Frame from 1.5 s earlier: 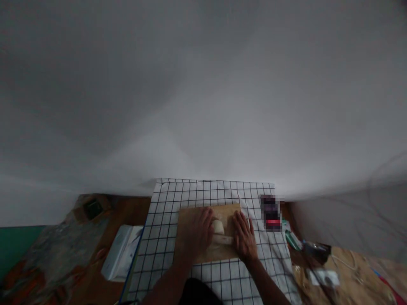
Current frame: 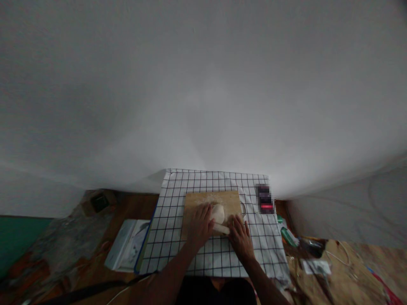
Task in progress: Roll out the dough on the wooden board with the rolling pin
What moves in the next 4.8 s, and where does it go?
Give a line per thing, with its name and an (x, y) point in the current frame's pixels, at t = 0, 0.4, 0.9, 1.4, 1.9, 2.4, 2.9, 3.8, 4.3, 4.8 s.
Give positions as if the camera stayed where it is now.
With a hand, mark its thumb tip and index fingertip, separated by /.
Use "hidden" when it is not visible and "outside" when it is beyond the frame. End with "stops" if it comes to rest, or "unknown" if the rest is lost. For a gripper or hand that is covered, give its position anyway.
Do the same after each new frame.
wooden rolling pin: (219, 228) (219, 232) (219, 222) (218, 212) (219, 219) (221, 222) (218, 227) (217, 235) (222, 222) (222, 221)
left hand: (213, 221)/(214, 207) (214, 209)/(218, 203) (210, 208)/(214, 202) (210, 211)/(213, 198) (210, 215)/(215, 199) (215, 214)/(220, 201) (212, 223)/(217, 210) unknown
right hand: (231, 234)/(228, 223) (233, 237)/(232, 234) (234, 225)/(233, 222) (230, 210)/(225, 202) (232, 214)/(225, 201) (233, 220)/(233, 207) (228, 235)/(230, 220) (236, 245)/(232, 239) (236, 226)/(234, 223) (230, 224)/(228, 207)

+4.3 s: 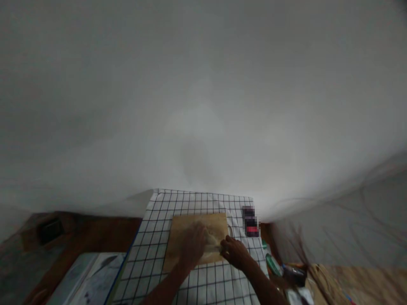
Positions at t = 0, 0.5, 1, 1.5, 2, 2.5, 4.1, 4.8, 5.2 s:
wooden rolling pin: (211, 248) (210, 247) (211, 250) (212, 251) (214, 252) (214, 260) (209, 244) (206, 243) (205, 244)
piece of pale dough: (210, 242) (210, 242) (210, 242) (210, 242) (210, 242) (210, 242) (205, 231) (207, 235) (207, 235)
left hand: (203, 238)/(207, 227) (205, 238)/(210, 222) (207, 240)/(214, 224) (209, 239)/(218, 225) (210, 239)/(218, 226) (204, 248)/(212, 231) (196, 229)/(203, 223) (203, 233)/(209, 217) (205, 235)/(210, 220)
right hand: (224, 253)/(223, 249) (218, 251)/(217, 231) (224, 250)/(220, 235) (223, 258)/(225, 242) (221, 259)/(227, 245) (219, 269)/(225, 251) (223, 250)/(219, 246) (208, 249)/(209, 227) (207, 250)/(210, 229)

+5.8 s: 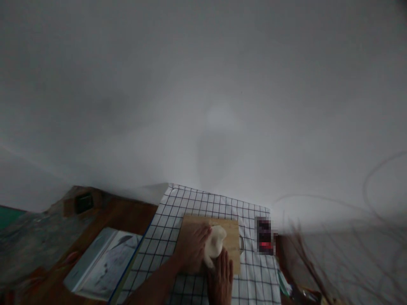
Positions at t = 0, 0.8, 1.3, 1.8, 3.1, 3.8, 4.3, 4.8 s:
wooden rolling pin: (207, 259) (213, 276) (206, 286) (205, 263) (210, 252) (205, 260) (208, 255) (210, 252)
piece of pale dough: (215, 241) (213, 239) (207, 247) (211, 243) stops
left hand: (203, 249)/(214, 232) (222, 238)/(222, 235) (209, 246)/(213, 236) (196, 238)/(200, 234) (203, 241)/(211, 223) (197, 254)/(202, 236) (203, 242)/(208, 227) (205, 242)/(206, 224)
right hand: (210, 268)/(217, 253) outside/(228, 293) outside (221, 277)/(226, 270) (212, 257)/(219, 234) (212, 267)/(222, 248) (213, 259)/(221, 238) (213, 257)/(217, 230)

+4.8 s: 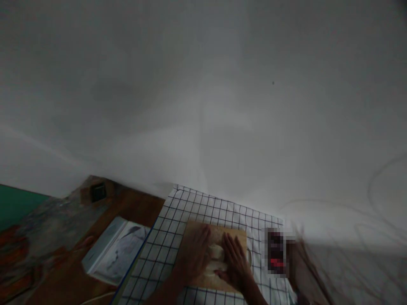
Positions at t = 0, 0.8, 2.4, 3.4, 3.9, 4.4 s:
wooden rolling pin: (214, 265) (215, 274) (217, 262) (221, 267) (219, 275) (218, 278)
left hand: (209, 252)/(212, 232) (211, 261)/(214, 238) unknown
right hand: (218, 270)/(223, 240) (219, 279)/(230, 259) (225, 263)/(213, 239) (226, 272)/(229, 249) (228, 280)/(231, 262) (230, 275)/(225, 263)

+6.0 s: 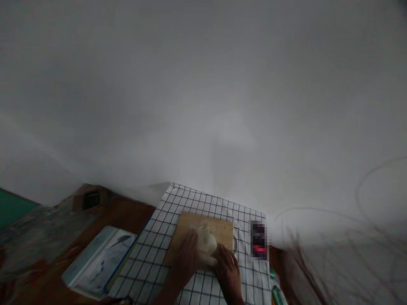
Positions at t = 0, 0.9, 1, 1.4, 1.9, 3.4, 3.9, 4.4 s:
wooden rolling pin: (205, 260) (210, 246) (210, 245) (212, 245) (213, 252) hidden hidden (240, 279)
piece of pale dough: (206, 241) (206, 241) (206, 241) (206, 241) (206, 241) (195, 251) (204, 238) (203, 238)
right hand: (216, 264)/(216, 252) (219, 248)/(210, 228) (219, 248)/(208, 227) (218, 250)/(213, 224) (217, 257)/(220, 237) unknown

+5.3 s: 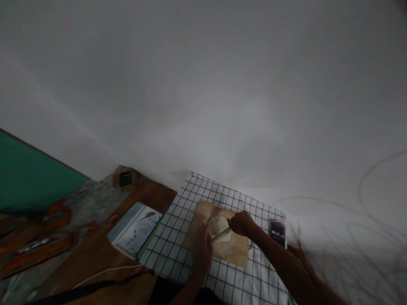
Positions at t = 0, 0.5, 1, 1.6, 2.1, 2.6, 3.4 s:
wooden rolling pin: (221, 235) (226, 237) (226, 238) (226, 257) (229, 259) (221, 247) (220, 231)
left hand: (209, 237)/(209, 225) (215, 233)/(212, 220) (217, 234)/(214, 219) (223, 232)/(230, 220) (230, 227)/(236, 215) (208, 221)/(210, 213) (210, 226)/(211, 213)

